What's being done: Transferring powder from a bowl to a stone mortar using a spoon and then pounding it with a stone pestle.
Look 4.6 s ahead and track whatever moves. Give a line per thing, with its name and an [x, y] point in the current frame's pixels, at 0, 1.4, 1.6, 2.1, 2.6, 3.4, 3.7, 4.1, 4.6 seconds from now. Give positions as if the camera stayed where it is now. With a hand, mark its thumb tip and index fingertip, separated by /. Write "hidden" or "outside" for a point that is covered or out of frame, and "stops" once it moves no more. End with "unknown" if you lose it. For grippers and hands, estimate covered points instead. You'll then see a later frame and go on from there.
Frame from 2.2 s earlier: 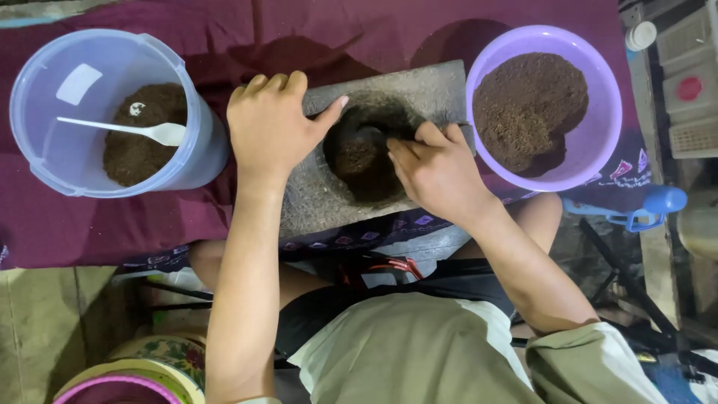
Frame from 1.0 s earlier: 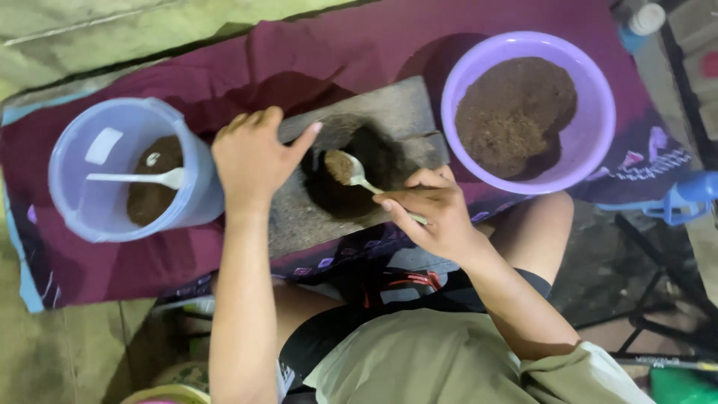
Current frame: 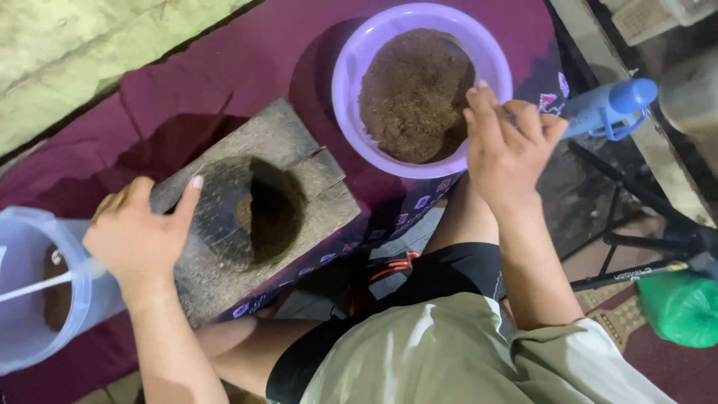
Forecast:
metal spoon: [472, 76] [245, 243] [233, 245] [253, 220] [428, 116] [225, 200] [229, 226] [216, 201] [243, 239]
rectangular stone mortar: [249, 211] [229, 215] [227, 214] [235, 210] [244, 213] [236, 210] [226, 217] stops
left hand: [196, 174]/[153, 198] [178, 184]/[139, 204] [178, 184]/[139, 203] [187, 181]/[139, 204] [191, 175]/[145, 214] [183, 181]/[137, 205] [177, 184]/[138, 207] [176, 185]/[139, 205] [175, 184]/[139, 199]
right hand: [466, 101]/[474, 89] [259, 248]/[266, 250] [246, 243]/[252, 249] [272, 220]/[266, 225] [443, 130]/[433, 128] [243, 222]/[233, 209] [244, 238]/[243, 230] [240, 222]/[236, 212] [253, 251]/[262, 247]

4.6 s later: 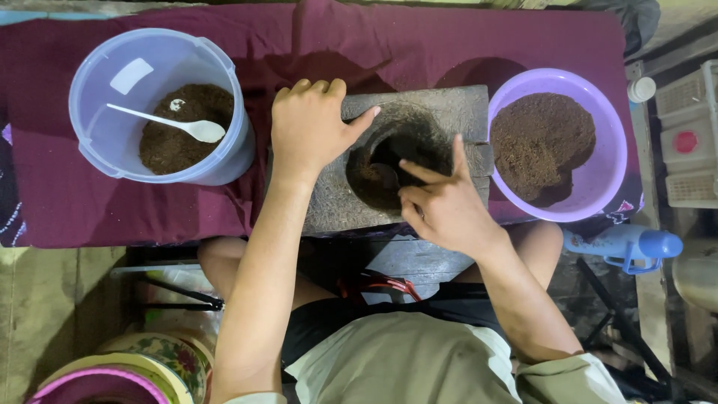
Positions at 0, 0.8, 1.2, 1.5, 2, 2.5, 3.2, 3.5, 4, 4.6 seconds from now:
metal spoon: [396, 186] [442, 178] [572, 160] [597, 163] [439, 143] [406, 147] [403, 190] [462, 174] [599, 165] [436, 150]
right hand: [406, 200]/[402, 203] [458, 191]/[441, 189] [617, 177]/[573, 173] [663, 185]/[600, 165] [443, 167]/[440, 151] [415, 169]/[414, 161] [421, 193]/[408, 204] [491, 179]/[466, 182] [601, 180]/[594, 179] [443, 170]/[440, 160]

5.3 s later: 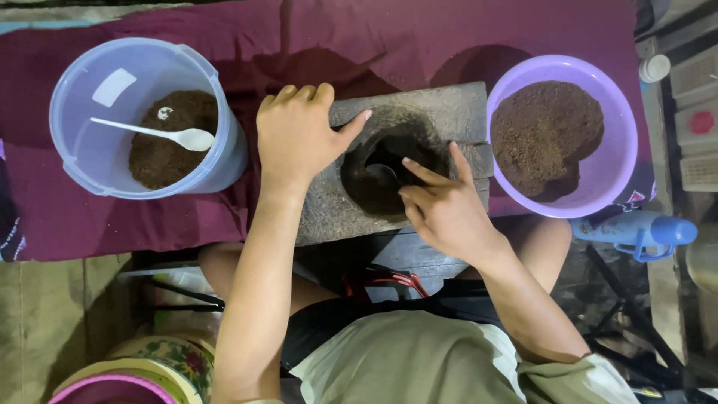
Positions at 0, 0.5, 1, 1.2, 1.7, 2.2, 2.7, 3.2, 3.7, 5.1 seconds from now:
metal spoon: [394, 178] [399, 188] [592, 157] [613, 158] [438, 159] [395, 153] [380, 180] [397, 172] [391, 189] [596, 146]
right hand: [408, 197]/[403, 198] [421, 197]/[407, 202] [603, 173]/[591, 165] [605, 182]/[607, 170] [450, 184]/[445, 176] [405, 177]/[402, 167] [389, 199]/[382, 189] [410, 182]/[405, 178] [401, 204]/[399, 206] [592, 167]/[592, 164]

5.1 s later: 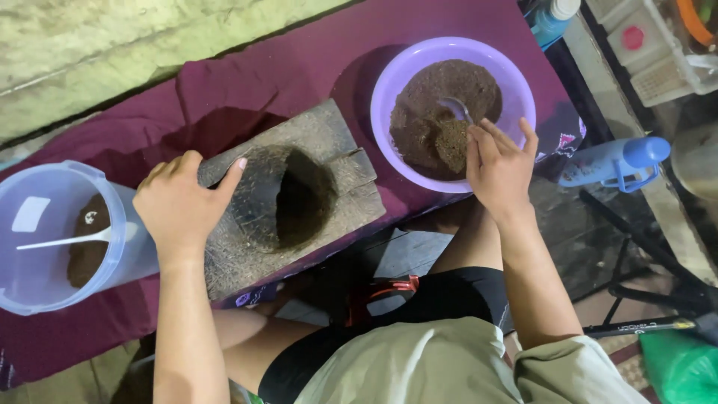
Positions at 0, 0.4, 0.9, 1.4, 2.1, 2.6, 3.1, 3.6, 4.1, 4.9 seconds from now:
metal spoon: [466, 116] [432, 143] [303, 231] [283, 227] [280, 220] [278, 216] [278, 244] [277, 236] [279, 240] [473, 129]
rectangular stone mortar: [283, 199] [285, 203] [283, 209] [277, 213] [271, 211] [272, 206] [274, 202] [275, 204] [274, 206] [284, 205]
left hand: [242, 160]/[199, 173] [248, 169]/[199, 184] [241, 180]/[198, 191] [234, 182]/[198, 184] [232, 181]/[199, 178] [231, 176]/[195, 177] [232, 173]/[196, 177] [232, 175]/[197, 179] [233, 174]/[196, 182] [244, 170]/[197, 183]
right hand: [470, 136]/[469, 133] [451, 172]/[452, 164] [313, 231]/[314, 232] [296, 228]/[297, 227] [277, 229]/[270, 222] [292, 228]/[296, 222] [290, 247]/[289, 248] [281, 244]/[291, 243] [292, 238]/[291, 247] [484, 154]/[478, 140]

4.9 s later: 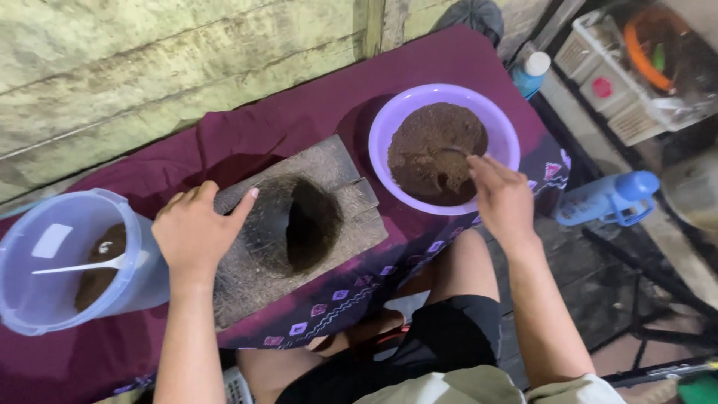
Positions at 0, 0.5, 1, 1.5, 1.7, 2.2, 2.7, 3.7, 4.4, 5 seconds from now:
metal spoon: [462, 153] [328, 219] [311, 231] [311, 232] [304, 226] [293, 255] [294, 231] [290, 250] [339, 224] [475, 166]
rectangular stone mortar: [292, 226] [294, 227] [291, 226] [292, 227] [294, 228] [293, 226] [292, 226] [292, 225] [290, 227] [279, 218]
left hand: [256, 192]/[214, 204] [255, 196]/[212, 208] [249, 197]/[206, 214] [249, 202]/[209, 211] [249, 201]/[209, 210] [249, 202]/[210, 209] [245, 204]/[208, 206] [243, 201]/[211, 206] [250, 197]/[210, 209] [249, 184]/[209, 192]
right hand: [474, 174]/[468, 163] [349, 233]/[342, 230] [323, 231]/[317, 228] [326, 224]/[332, 219] [311, 226]/[318, 227] [302, 252]/[301, 250] [302, 230]/[300, 230] [295, 259]/[299, 261] [362, 221]/[356, 233] [490, 187]/[481, 178]

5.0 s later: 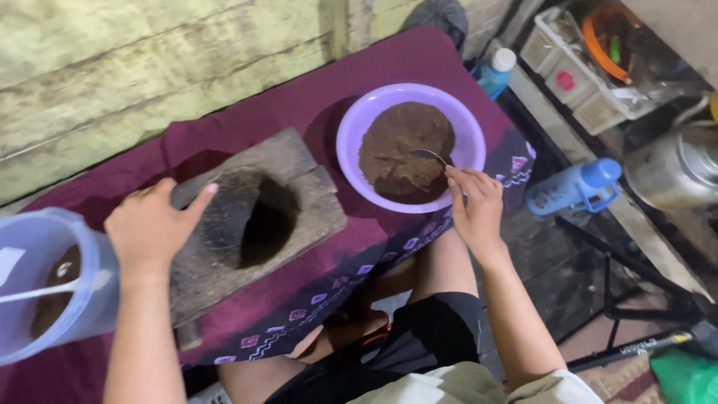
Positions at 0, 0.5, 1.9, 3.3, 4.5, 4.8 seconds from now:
metal spoon: [440, 159] [460, 163] [469, 192] [456, 260] [464, 235] [432, 233]
rectangular stone mortar: [249, 221] [236, 224] [225, 213] stops
purple plastic bowl: [411, 147] [411, 147] [414, 176] [412, 216] stops
left hand: [213, 188]/[173, 198] [189, 181]/[161, 194] [397, 224]/[368, 206] [389, 272]/[375, 255] [393, 278]/[377, 271] [393, 278]/[381, 270]
right hand: [455, 180]/[446, 171] [474, 172]/[466, 172] [488, 203]/[484, 195] [477, 268]/[473, 259] [466, 245]/[470, 247] [434, 245]/[439, 250]

